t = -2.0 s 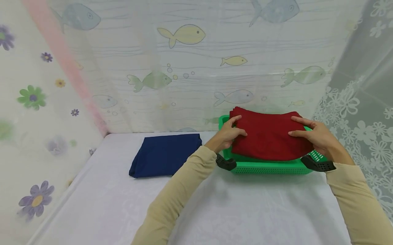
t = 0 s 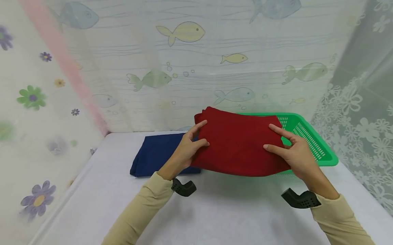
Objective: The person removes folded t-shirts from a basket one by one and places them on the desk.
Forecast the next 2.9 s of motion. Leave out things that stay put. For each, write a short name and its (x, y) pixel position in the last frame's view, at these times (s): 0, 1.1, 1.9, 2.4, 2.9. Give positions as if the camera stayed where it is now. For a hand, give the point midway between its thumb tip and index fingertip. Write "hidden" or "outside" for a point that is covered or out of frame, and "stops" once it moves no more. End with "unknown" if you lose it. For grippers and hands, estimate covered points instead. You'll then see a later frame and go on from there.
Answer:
folded red t-shirt: (239, 144) (200, 161) (175, 177) (168, 183) (166, 188)
left hand: (206, 132) (169, 150) (145, 167) (138, 174) (136, 179)
right hand: (266, 135) (228, 155) (203, 171) (193, 177) (192, 183)

